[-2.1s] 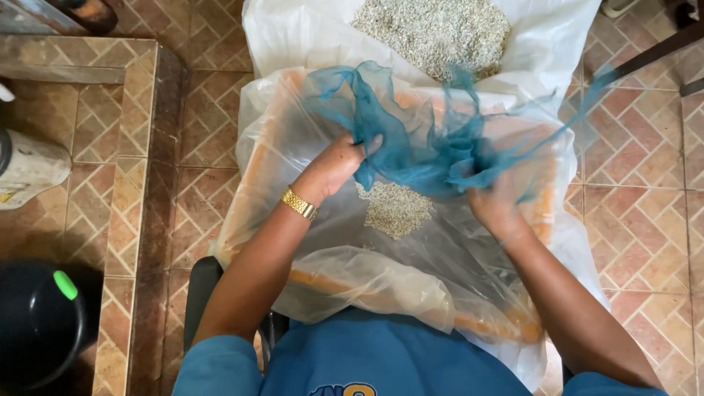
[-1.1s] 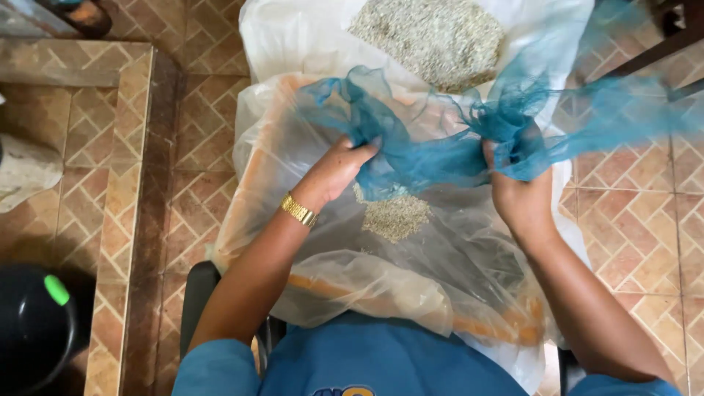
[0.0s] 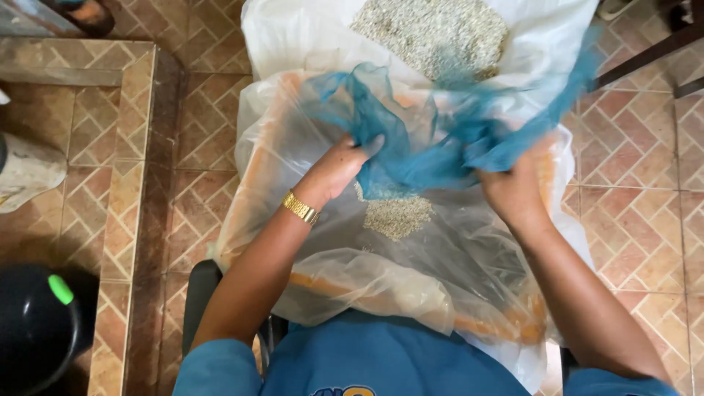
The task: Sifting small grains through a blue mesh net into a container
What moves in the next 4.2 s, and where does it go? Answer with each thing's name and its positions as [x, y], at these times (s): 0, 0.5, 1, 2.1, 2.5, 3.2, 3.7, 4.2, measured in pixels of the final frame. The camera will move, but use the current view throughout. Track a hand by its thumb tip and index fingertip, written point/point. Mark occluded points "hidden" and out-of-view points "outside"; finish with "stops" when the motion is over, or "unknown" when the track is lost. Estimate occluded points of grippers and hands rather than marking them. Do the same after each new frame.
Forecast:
blue mesh net: [429, 163] [424, 167] [433, 154] [418, 166] [416, 166] [424, 152] [428, 150] [411, 166]
right hand: [475, 157]/[476, 137] [459, 164]/[459, 143] [486, 141]/[492, 120] [452, 159]/[454, 141] [448, 160]/[451, 138] [476, 138]/[486, 115] [465, 149]/[475, 124] [440, 170]/[443, 153]

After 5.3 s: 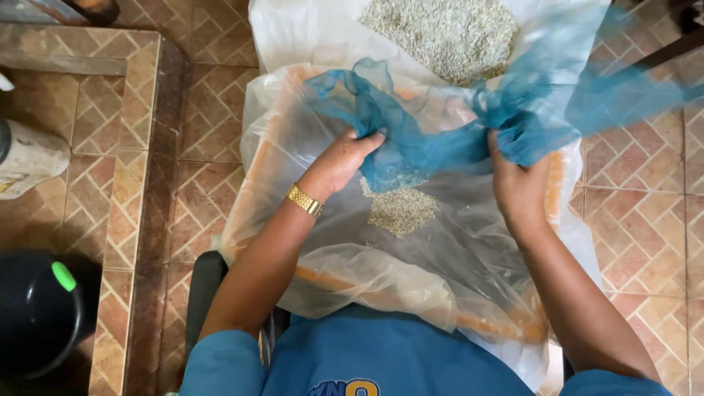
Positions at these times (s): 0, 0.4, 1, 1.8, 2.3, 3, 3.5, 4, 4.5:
blue mesh net: [437, 151] [424, 163] [436, 152] [435, 154] [436, 152] [423, 162] [418, 162] [424, 164] [428, 161]
right hand: [495, 137]/[505, 118] [458, 165]/[462, 150] [458, 165]/[459, 154] [486, 141]/[497, 122] [491, 141]/[503, 124] [455, 162]/[462, 145] [442, 164]/[454, 147] [460, 158]/[460, 146] [474, 168]/[476, 155]

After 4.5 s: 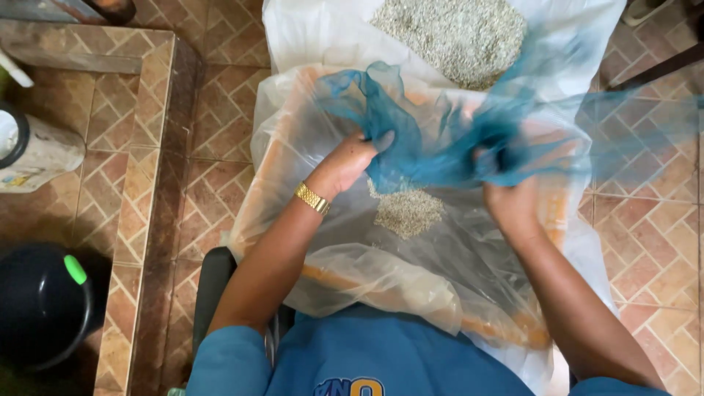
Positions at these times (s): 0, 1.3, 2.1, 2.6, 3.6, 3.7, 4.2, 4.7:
left hand: [402, 134]/[404, 130] [398, 134]/[400, 135] [401, 136]/[399, 139] [414, 138]/[409, 152] [411, 142]/[411, 139] [406, 135]/[408, 128] [411, 132]/[414, 123] [406, 130]/[403, 128]
right hand: [481, 171]/[483, 157] [481, 170]/[487, 153] [474, 168]/[484, 151] [465, 149]/[478, 130] [459, 160]/[469, 141] [457, 160]/[467, 143] [460, 158]/[471, 142] [467, 156]/[473, 144]

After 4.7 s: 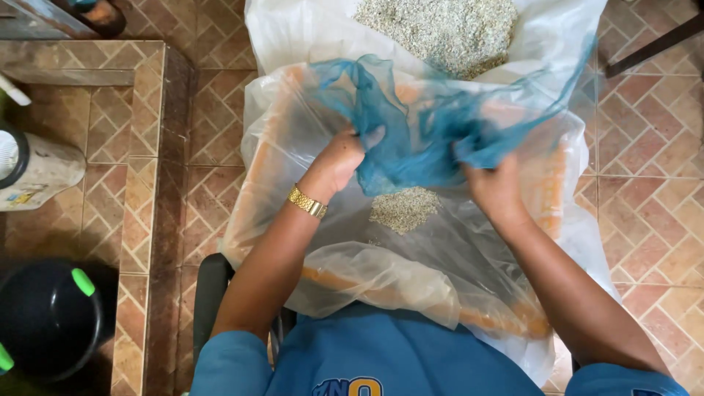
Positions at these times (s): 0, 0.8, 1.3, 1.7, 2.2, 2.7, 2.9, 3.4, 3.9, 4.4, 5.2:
blue mesh net: [420, 160] [417, 161] [412, 160] [430, 145] [429, 140] [426, 153] [414, 158] [408, 156] [411, 158] [418, 157] [423, 150]
right hand: [457, 146]/[462, 133] [446, 163]/[450, 149] [443, 166]/[446, 154] [481, 127]/[490, 112] [485, 121]/[498, 101] [466, 136]/[475, 121] [443, 160]/[449, 145] [436, 160]/[443, 145] [426, 159]/[438, 148] [450, 150]/[466, 125] [462, 156]/[466, 146]

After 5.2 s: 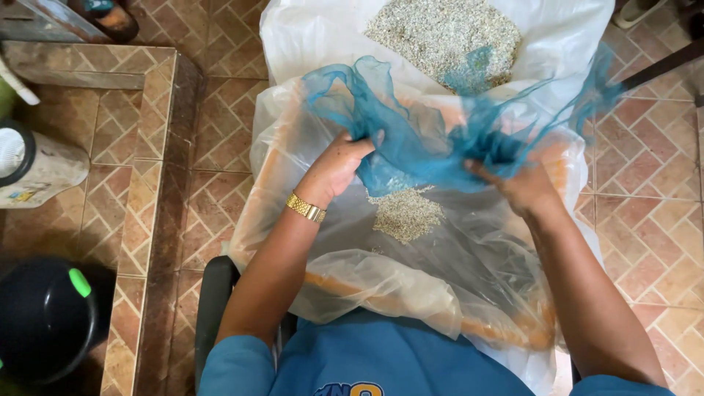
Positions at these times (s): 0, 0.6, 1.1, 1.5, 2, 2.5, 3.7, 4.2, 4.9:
blue mesh net: [429, 163] [444, 144] [428, 167] [439, 153] [431, 166] [429, 164] [434, 153] [430, 166] [435, 161]
left hand: [394, 128]/[390, 135] [390, 138]/[388, 149] [393, 139]/[396, 136] [379, 141]/[380, 144] [382, 140]/[384, 142] [383, 140]/[383, 145] [376, 141]/[374, 147] [392, 139]/[394, 136] [420, 127]/[423, 135]
right hand: [467, 170]/[471, 160] [513, 111]/[516, 117] [496, 135]/[499, 132] [508, 128]/[515, 121] [470, 146]/[487, 137] [469, 143]/[495, 131] [493, 131]/[511, 119] [474, 150]/[473, 140] [455, 154]/[463, 144]

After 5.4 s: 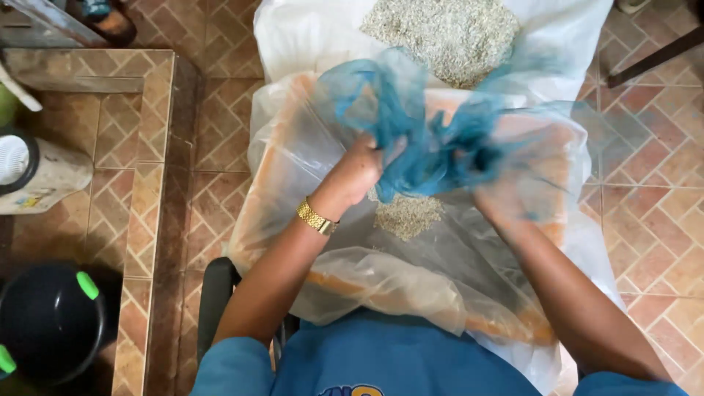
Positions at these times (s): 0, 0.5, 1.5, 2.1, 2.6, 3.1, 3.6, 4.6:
left hand: [422, 125]/[422, 133] [403, 133]/[403, 141] [393, 137]/[387, 143] [393, 139]/[390, 148] [390, 136]/[386, 145] [394, 138]/[391, 141] [403, 134]/[396, 142] [390, 139]/[388, 143]
right hand: [450, 146]/[452, 140] [461, 140]/[464, 133] [483, 136]/[492, 123] [479, 143]/[487, 134] [481, 132]/[490, 125] [471, 144]/[478, 133] [477, 138]/[486, 127] [480, 135]/[494, 129]

